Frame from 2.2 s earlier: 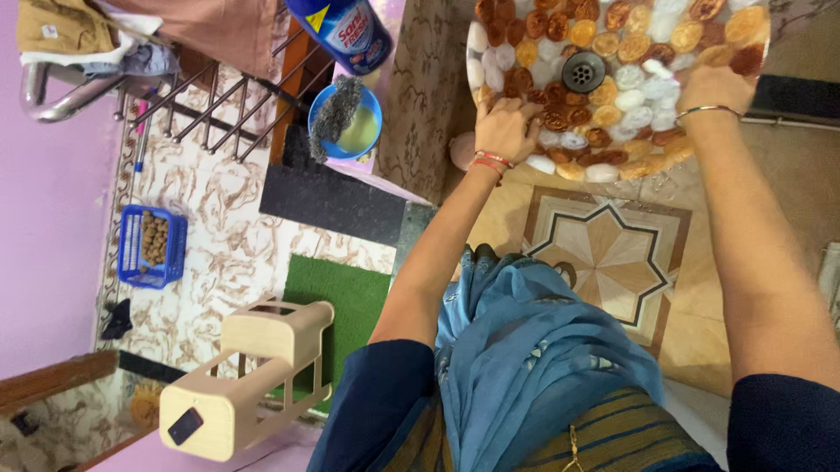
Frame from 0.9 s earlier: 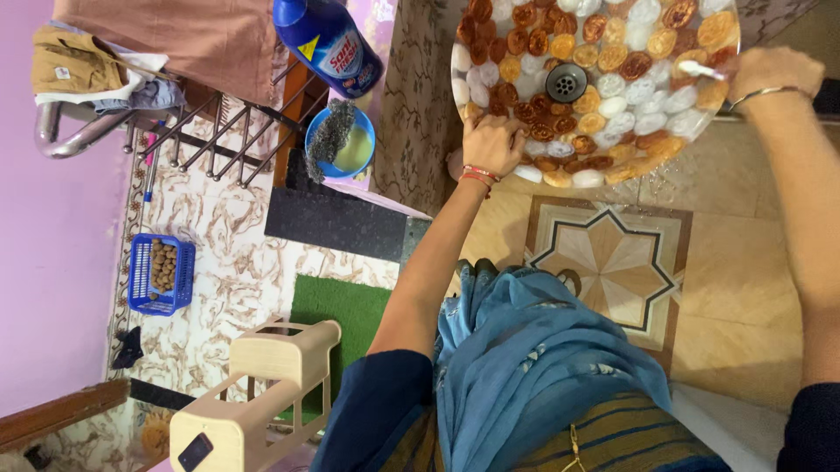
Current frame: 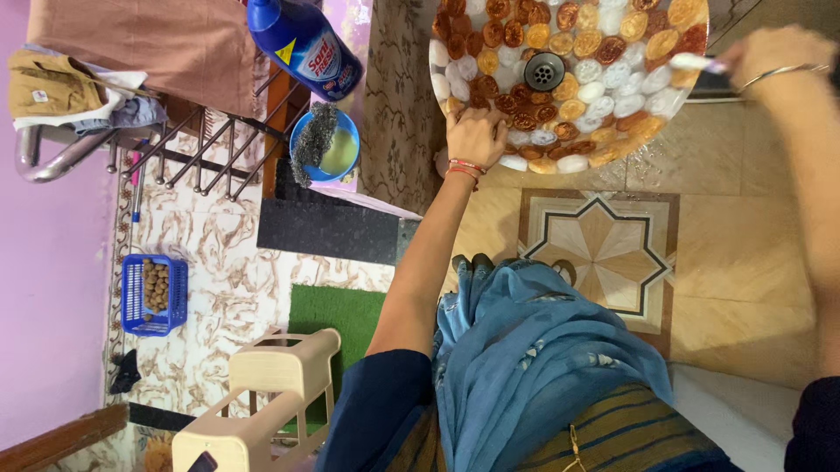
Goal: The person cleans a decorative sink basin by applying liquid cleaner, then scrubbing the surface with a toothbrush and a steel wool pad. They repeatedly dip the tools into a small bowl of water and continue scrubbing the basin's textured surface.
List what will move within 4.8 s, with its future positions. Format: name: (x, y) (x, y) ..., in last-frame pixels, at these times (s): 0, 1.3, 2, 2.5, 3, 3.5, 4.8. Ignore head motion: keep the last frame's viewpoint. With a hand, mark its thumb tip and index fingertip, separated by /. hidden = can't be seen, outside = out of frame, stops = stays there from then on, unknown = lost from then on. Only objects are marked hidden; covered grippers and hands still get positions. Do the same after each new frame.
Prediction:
white and purple toothbrush: (706, 64) (602, 148) (609, 110) (614, 82) (563, 111) (379, 117) (381, 134)
steel wool pad: (314, 138) (314, 138) (314, 138) (314, 138) (314, 138) (315, 107) (319, 130)
left hand: (503, 123)/(503, 120) (503, 121)/(504, 117) (500, 121)/(501, 117) (502, 123)/(502, 120) (497, 124)/(502, 114) (320, 124)/(313, 95) (314, 131)/(319, 120)
right hand: (736, 69)/(725, 68) (637, 156)/(609, 145) (670, 89)/(661, 82) (623, 88)/(616, 84) (581, 119)/(573, 108) (389, 138)/(389, 121) (388, 151)/(389, 138)

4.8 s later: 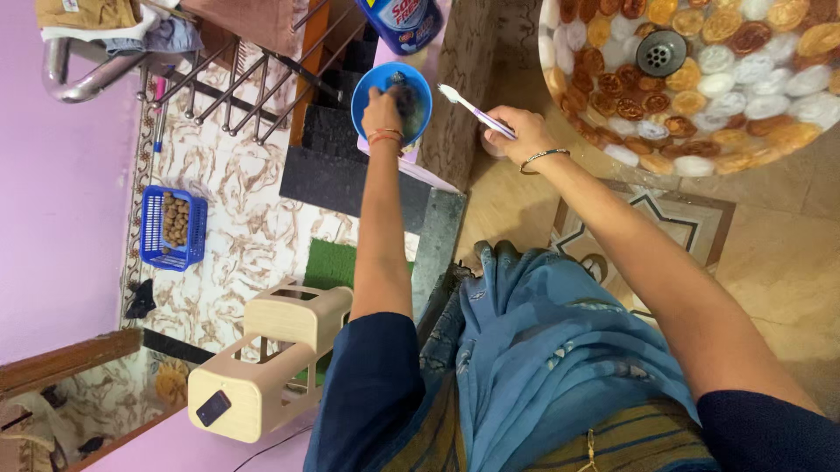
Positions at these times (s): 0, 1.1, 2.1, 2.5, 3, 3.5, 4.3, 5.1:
white and purple toothbrush: (480, 114) (740, 54) (624, 32) (613, 40) (676, 58) (627, 66) (513, 43) (555, 99)
steel wool pad: (403, 100) hidden (507, 11) (407, 89) (415, 114) stops
left hand: (393, 99)/(399, 89) (602, 9)/outside (508, 32)/(507, 1) (397, 86)/(395, 55) (647, 108)/(668, 56) (603, 86)/(584, 91) (498, 60)/(497, 58) (504, 90)/(515, 77)
right hand: (485, 134)/(487, 120) (721, 81)/(726, 65) (628, 62)/(624, 35) (619, 67)/(616, 48) (656, 77)/(683, 36) (628, 115)/(631, 91) (617, 135)/(629, 112) (624, 138)/(634, 114)

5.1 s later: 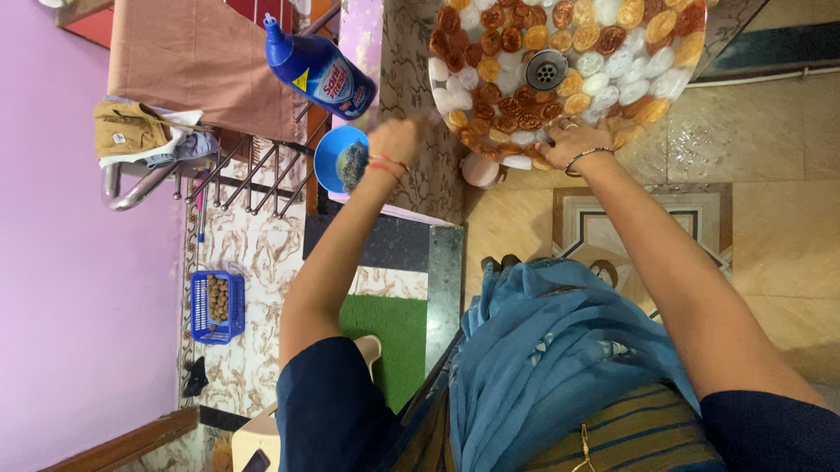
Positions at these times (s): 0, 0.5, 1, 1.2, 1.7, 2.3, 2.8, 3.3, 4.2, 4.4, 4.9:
white and purple toothbrush: (465, 130) (495, 152) (495, 140) (441, 100) (480, 101) (530, 127) (546, 124) (537, 116) (543, 113) (514, 102) (521, 110)
left hand: (417, 132)/(426, 120) (461, 162)/(463, 161) (475, 154)/(468, 157) (447, 109)/(444, 111) (473, 113)/(473, 119) (512, 137)/(511, 138) (526, 130)/(532, 129) (519, 130)/(518, 134) (527, 129)/(526, 130) (508, 119)/(508, 122) (514, 120)/(513, 126)
right hand: (540, 148)/(548, 125) (540, 146)/(549, 124) (541, 141)/(550, 118) (544, 142)/(554, 128) (553, 144)/(560, 132) (550, 145)/(556, 129) (542, 142)/(547, 128) (562, 140)/(565, 123) (571, 144)/(573, 123) (572, 142)/(573, 123) (569, 137)/(570, 117)

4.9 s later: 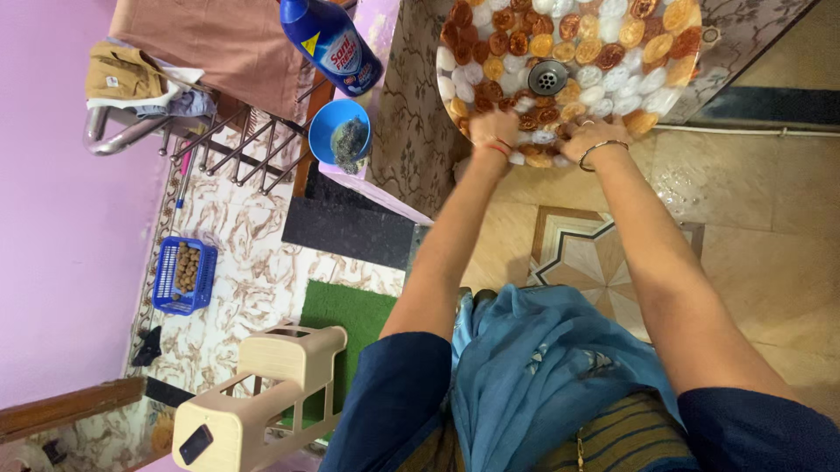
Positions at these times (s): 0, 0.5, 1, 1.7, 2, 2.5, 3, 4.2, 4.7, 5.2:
white and purple toothbrush: (518, 110) (552, 122) (533, 127) (518, 136) (484, 127) (488, 129) (502, 141) (562, 70) (577, 90) (590, 108)
left hand: (510, 118)/(509, 124) (528, 132)/(542, 121) (514, 131)/(512, 136) (502, 153)/(501, 145) (472, 142)/(471, 139) (474, 137)/(473, 137) (482, 155)/(481, 151) (575, 98)/(567, 94) (509, 121)/(503, 118) (509, 120)/(506, 119)
right hand: (558, 142)/(563, 124) (560, 143)/(566, 127) (557, 138)/(569, 126) (561, 143)/(568, 126) (563, 145)/(570, 129) (564, 144)/(569, 127) (562, 141)/(571, 126) (579, 112)/(581, 102) (637, 107)/(651, 100) (655, 97)/(672, 92)

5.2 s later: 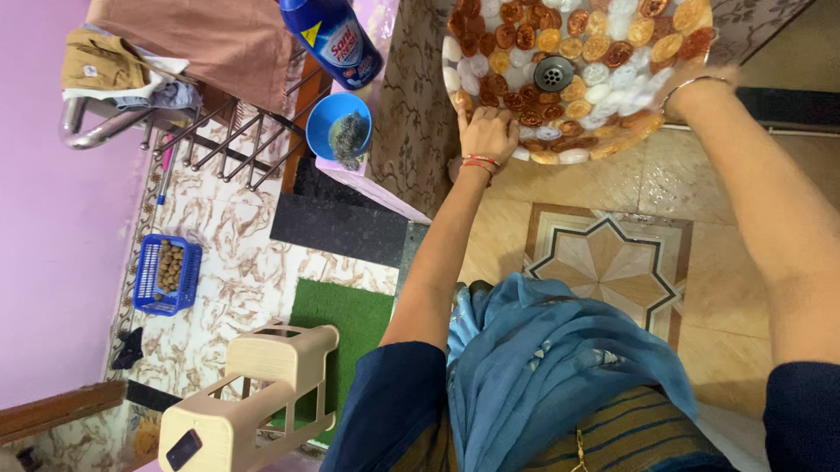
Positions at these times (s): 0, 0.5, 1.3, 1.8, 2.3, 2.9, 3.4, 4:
white and purple toothbrush: (592, 111) (602, 127) (574, 146) (594, 139) (590, 142) (652, 114) (681, 99) (710, 80)
right hand: (657, 102)/(672, 97) (637, 125)/(652, 123) (604, 143)/(623, 145) (619, 142)/(650, 154) (618, 142)/(638, 134) (676, 116)/(713, 120) (700, 100)/(749, 97) (724, 92)/(767, 101)

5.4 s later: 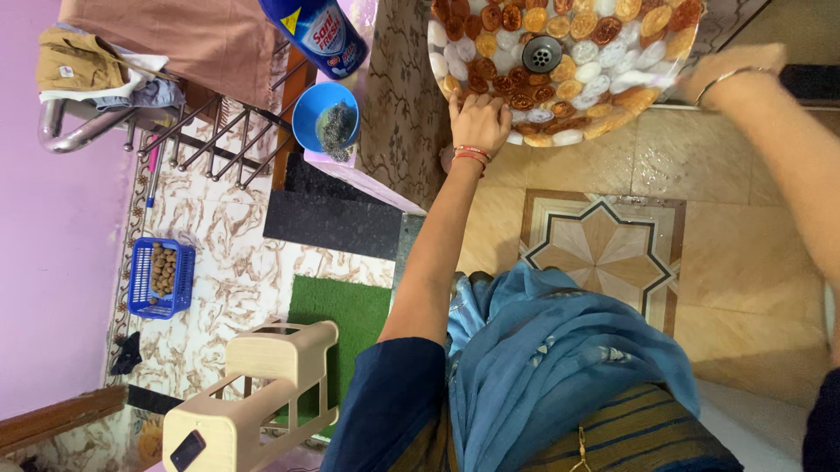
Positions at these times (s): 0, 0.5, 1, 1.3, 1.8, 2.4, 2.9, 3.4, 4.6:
white and purple toothbrush: (656, 80) (666, 60) (630, 84) (624, 62) (616, 54) (578, 52) (574, 59) (565, 68) (548, 66)
right hand: (677, 78)/(705, 79) (685, 59)/(700, 56) (664, 68)/(678, 63) (645, 66)/(653, 65) (635, 61)/(651, 59) (591, 62)/(606, 69) (590, 67)/(605, 71) (589, 68)/(610, 68) (564, 76)/(579, 96)

